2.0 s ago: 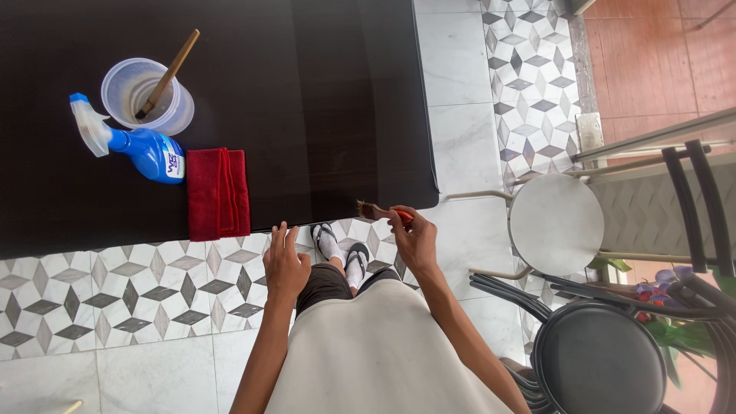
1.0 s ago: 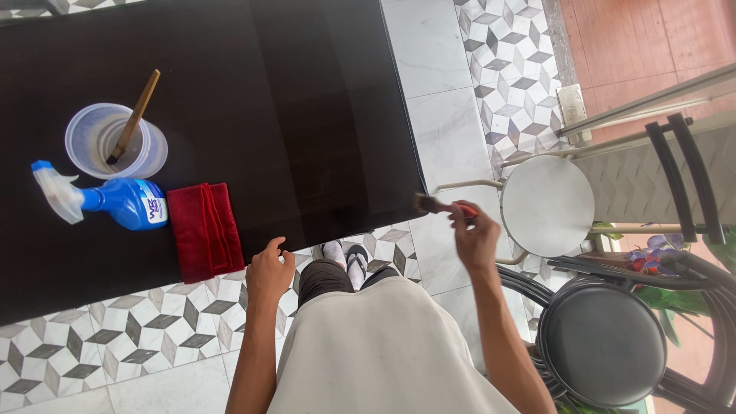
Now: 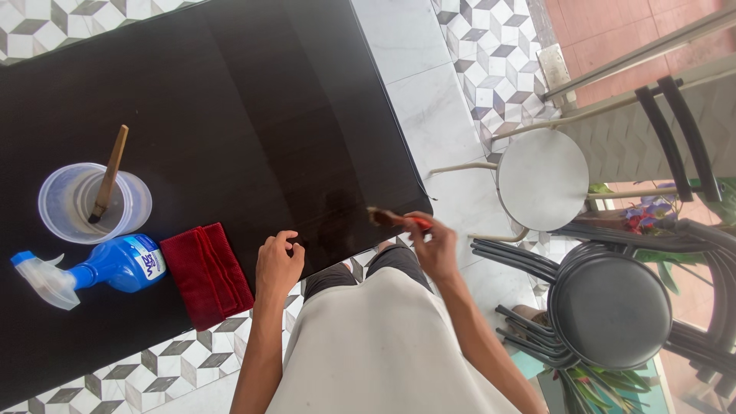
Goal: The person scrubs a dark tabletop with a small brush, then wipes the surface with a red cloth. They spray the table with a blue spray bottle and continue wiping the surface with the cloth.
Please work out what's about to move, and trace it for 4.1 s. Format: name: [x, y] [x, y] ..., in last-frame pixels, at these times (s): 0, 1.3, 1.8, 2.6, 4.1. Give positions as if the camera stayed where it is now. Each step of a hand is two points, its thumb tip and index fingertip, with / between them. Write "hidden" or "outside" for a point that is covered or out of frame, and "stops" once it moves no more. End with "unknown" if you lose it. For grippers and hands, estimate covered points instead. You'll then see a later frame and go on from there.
small red-handled brush: [399, 221] [437, 184] [385, 187] [382, 162] [382, 126]
left hand: [298, 246]/[294, 235] [326, 247]/[322, 237] [331, 246]/[327, 236] [347, 238]/[342, 230] [380, 230]/[384, 221]
right hand: [409, 223]/[407, 215] [450, 190]/[448, 184] [398, 194]/[396, 190] [393, 167]/[391, 163] [393, 136]/[391, 130]

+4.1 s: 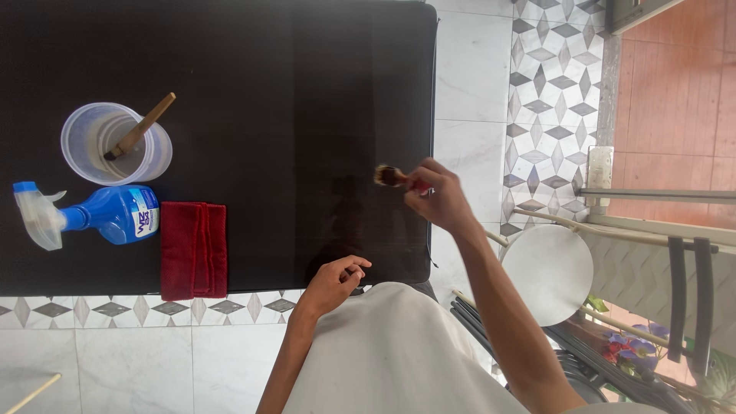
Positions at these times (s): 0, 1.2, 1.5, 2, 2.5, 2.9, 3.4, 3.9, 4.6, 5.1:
small red-handled brush: [403, 181] [394, 133] [390, 51] outside [400, 177] [404, 123] outside [410, 154] [409, 44] [414, 20]
left hand: [360, 275]/[369, 267] [339, 250]/[347, 241] [342, 238]/[348, 232] [349, 230]/[354, 224] [349, 232]/[356, 225] [348, 232]/[356, 225] [350, 224]/[357, 218] [349, 186]/[356, 179] [347, 177]/[355, 168] [346, 179]/[354, 170]
right hand: [409, 194]/[410, 188] [400, 123]/[400, 124] [393, 35]/[396, 34] outside [405, 180]/[406, 180] [410, 111]/[409, 116] outside [411, 160]/[415, 159] [412, 33]/[415, 35] [411, 20]/[415, 21]

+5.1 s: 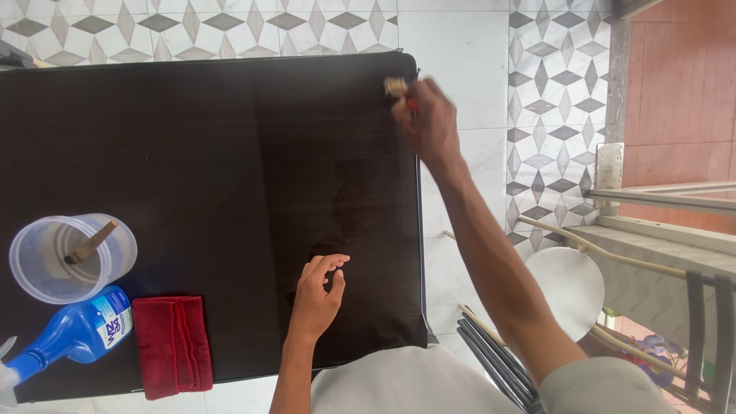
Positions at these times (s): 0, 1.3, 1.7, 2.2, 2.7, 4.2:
small red-handled brush: [404, 95] [407, 30] [414, 148] [420, 348] [433, 390] [50, 292]
left hand: [340, 273]/[348, 260] [343, 272]/[350, 260] [342, 281]/[351, 267] [335, 332]/[342, 320] outside outside
right hand: [400, 96]/[405, 96] [403, 25]/[409, 29] [414, 149]/[423, 153] [419, 343]/[425, 343] [448, 368]/[441, 363] [98, 256]/[99, 256]

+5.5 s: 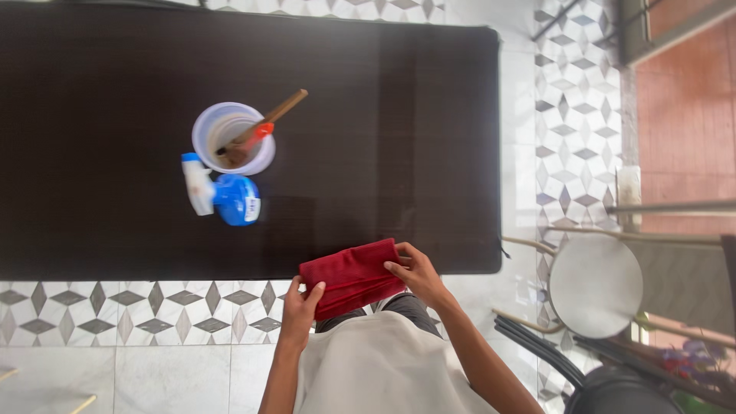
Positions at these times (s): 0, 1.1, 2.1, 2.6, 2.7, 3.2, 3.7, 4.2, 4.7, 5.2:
folded red cloth: [352, 278] [459, 251] [462, 230] [459, 139] [457, 114] [451, 33] [458, 122] [464, 262] [463, 225] [454, 83]
left hand: [321, 285]/[318, 274] [436, 260]/[431, 242] [456, 241]/[452, 213] [457, 153]/[451, 127] [455, 127]/[450, 100] [450, 47]/[446, 18] [456, 139]/[452, 110] [459, 277]/[454, 248] [459, 238]/[453, 210] [452, 97]/[447, 70]
right hand: [387, 262]/[386, 255] [478, 260]/[481, 240] [464, 240]/[468, 214] [462, 154]/[465, 128] [461, 127]/[464, 101] [454, 47]/[458, 20] [461, 137]/[465, 110] [466, 277]/[467, 248] [466, 236]/[468, 209] [457, 96]/[460, 70]

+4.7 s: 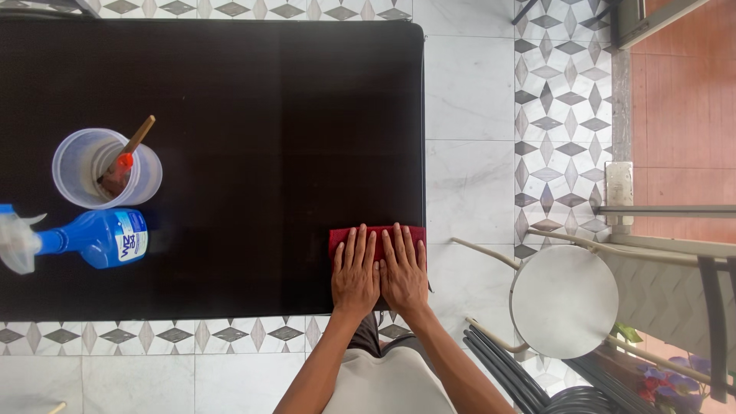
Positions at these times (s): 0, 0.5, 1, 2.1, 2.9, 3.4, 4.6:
folded red cloth: [377, 250] [376, 89] [373, 51] [376, 304] [379, 93] [377, 61] [358, 312]
left hand: [377, 262]/[371, 231] [376, 103]/[370, 72] [375, 64]/[371, 33] [377, 315]/[373, 285] [379, 105]/[376, 75] [378, 78]/[374, 46] [363, 329]/[350, 300]
right hand: [383, 261]/[387, 230] [382, 102]/[385, 72] [378, 66]/[378, 36] [381, 316]/[382, 286] [383, 105]/[384, 75] [382, 76]/[382, 47] [363, 326]/[356, 298]

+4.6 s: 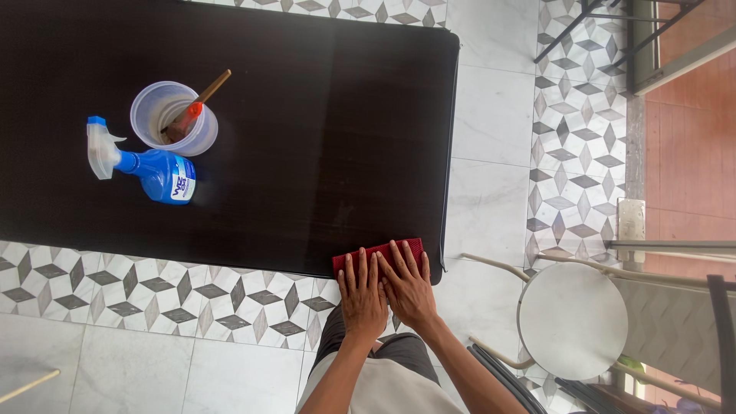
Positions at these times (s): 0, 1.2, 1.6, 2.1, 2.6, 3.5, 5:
folded red cloth: [379, 266] [382, 33] [380, 78] [363, 221] [360, 255] [383, 41] [359, 251]
left hand: [382, 282]/[373, 254] [379, 44]/[379, 14] [378, 90]/[377, 61] [359, 236]/[359, 206] [357, 270]/[356, 241] [381, 52]/[381, 22] [358, 261]/[357, 231]
right hand: [383, 279]/[379, 252] [384, 42]/[386, 20] [380, 90]/[384, 66] [364, 235]/[367, 208] [361, 267]/[365, 241] [384, 51]/[386, 28] [361, 261]/[365, 235]

